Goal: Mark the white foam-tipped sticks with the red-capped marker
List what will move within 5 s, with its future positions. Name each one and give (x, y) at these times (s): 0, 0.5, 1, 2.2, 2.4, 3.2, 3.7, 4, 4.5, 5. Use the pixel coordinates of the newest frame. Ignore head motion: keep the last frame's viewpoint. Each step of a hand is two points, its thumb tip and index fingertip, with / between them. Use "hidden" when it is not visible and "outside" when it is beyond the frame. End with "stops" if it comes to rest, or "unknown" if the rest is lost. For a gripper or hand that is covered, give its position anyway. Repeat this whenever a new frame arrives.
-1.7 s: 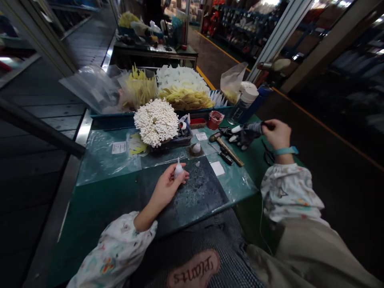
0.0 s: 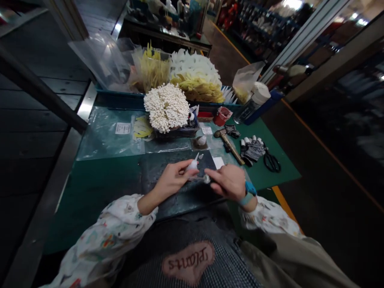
screwdriver with silver shaft and pale collar: (208, 179) (213, 161) (221, 154) (213, 150) stops
black-handled awl: hidden hidden hidden (225, 148) (211, 163) (201, 164) (201, 165) (201, 165) (190, 162) hidden
left hand: (198, 172)/(199, 167) (198, 172)/(200, 168) (198, 171)/(198, 166) (193, 167)/(192, 165) stops
right hand: (214, 168)/(208, 160) (218, 167)/(211, 160) (221, 159)/(218, 157) (226, 150)/(223, 147) (210, 165)/(204, 162) (204, 167)/(198, 165) (204, 168)/(198, 165) (204, 168)/(198, 165) (198, 162)/(200, 163) (199, 159)/(205, 160)

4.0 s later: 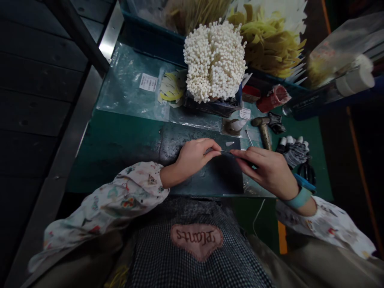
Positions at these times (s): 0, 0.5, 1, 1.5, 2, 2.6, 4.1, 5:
black-handled awl: (242, 159) (231, 151) hidden hidden hidden hidden (228, 146) (252, 144)
right hand: (237, 160)/(230, 154) (234, 151)/(235, 153) (234, 147)/(242, 151) (235, 147)/(233, 153) (232, 147)/(237, 151) (233, 147)/(230, 155) (231, 142)/(240, 143) (238, 148)/(239, 144)

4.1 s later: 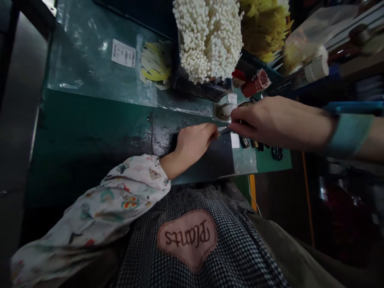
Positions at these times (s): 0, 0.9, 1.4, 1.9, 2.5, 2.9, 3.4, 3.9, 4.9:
white plastic glue nozzle: hidden hidden hidden (223, 137) (229, 139) (260, 76) (247, 70) (238, 65) (238, 65)
black-handled awl: (228, 130) (258, 125) (290, 128) (256, 127) stops
left hand: (211, 135)/(213, 136) (211, 137)/(213, 136) (213, 137)/(214, 137) (222, 138)/(221, 139) (224, 139)/(229, 138) (220, 130)/(228, 123) (219, 130)/(228, 129) (219, 126)/(224, 127) (217, 134)/(227, 137)
right hand: (231, 126)/(237, 127) (241, 131)/(241, 127) (280, 134)/(285, 133) (247, 125)/(250, 127) (226, 143)/(223, 139) (263, 70)/(263, 73) (234, 65)/(236, 67) (244, 111)/(241, 108) (243, 60)/(242, 56)

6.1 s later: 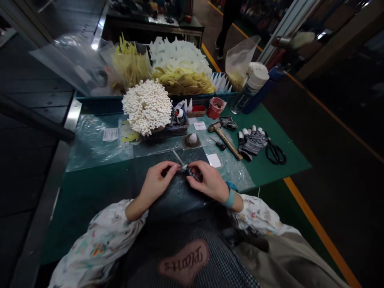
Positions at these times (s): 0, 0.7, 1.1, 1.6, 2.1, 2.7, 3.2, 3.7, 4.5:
screwdriver with silver shaft and pale collar: (188, 170) (217, 155) stops
black-handled awl: (220, 145) (222, 143) (184, 172) (165, 166) (127, 166) hidden hidden hidden hidden
black scissors: (274, 151) (274, 151) (274, 151) (273, 151) (206, 153) outside (7, 234) (16, 219) (3, 226)
left hand: (179, 167)/(180, 168) (178, 167)/(181, 169) (177, 165)/(179, 166) (170, 160)/(176, 160) (136, 161)/(144, 167) outside outside outside outside
right hand: (191, 178)/(190, 169) (222, 145)/(223, 144) (178, 179)/(179, 170) (265, 145)/(273, 153) (203, 158)/(201, 157) outside/(2, 238) outside/(25, 219) (10, 240)/(34, 208) (32, 222)/(12, 208)

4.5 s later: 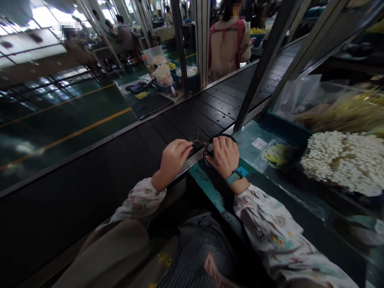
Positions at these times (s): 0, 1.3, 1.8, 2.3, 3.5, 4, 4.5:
black-handled awl: hidden (182, 133) (250, 169) (293, 198) (338, 250) outside outside
black scissors: (209, 148) (252, 180) outside hidden hidden hidden hidden
left hand: (189, 147)/(191, 144) (188, 131)/(184, 131) (260, 174)/(250, 166) (304, 205)/(300, 203) (347, 248)/(313, 226) (370, 278)/(351, 263) (332, 223)/(325, 218)
right hand: (209, 154)/(213, 143) (242, 174)/(242, 180) unknown

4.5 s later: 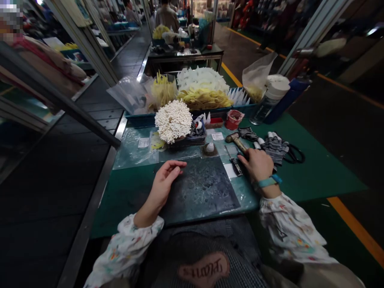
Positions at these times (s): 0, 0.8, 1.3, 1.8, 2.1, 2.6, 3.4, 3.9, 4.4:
screwdriver with silver shaft and pale collar: (235, 165) (235, 165) (235, 165) (235, 165) (235, 165) (235, 165) (235, 165) (234, 164) (209, 165)
white plastic glue nozzle: hidden hidden hidden hidden (241, 97) (196, 182) (187, 172) (184, 174) (188, 175)
left hand: (181, 167)/(182, 166) (169, 158)/(169, 158) (171, 159)/(175, 162) (173, 158)/(176, 163) (178, 162)/(179, 165) (201, 193)/(203, 185) (190, 172)/(192, 169) (186, 169)/(190, 167) (191, 176)/(194, 171)
right hand: (239, 156)/(245, 156) (238, 101)/(242, 96) (234, 98)/(235, 93) (231, 94)/(233, 89) (243, 94)/(246, 97) (195, 181)/(194, 181) (215, 164)/(213, 163) (233, 164)/(235, 159) (211, 176)/(208, 166)

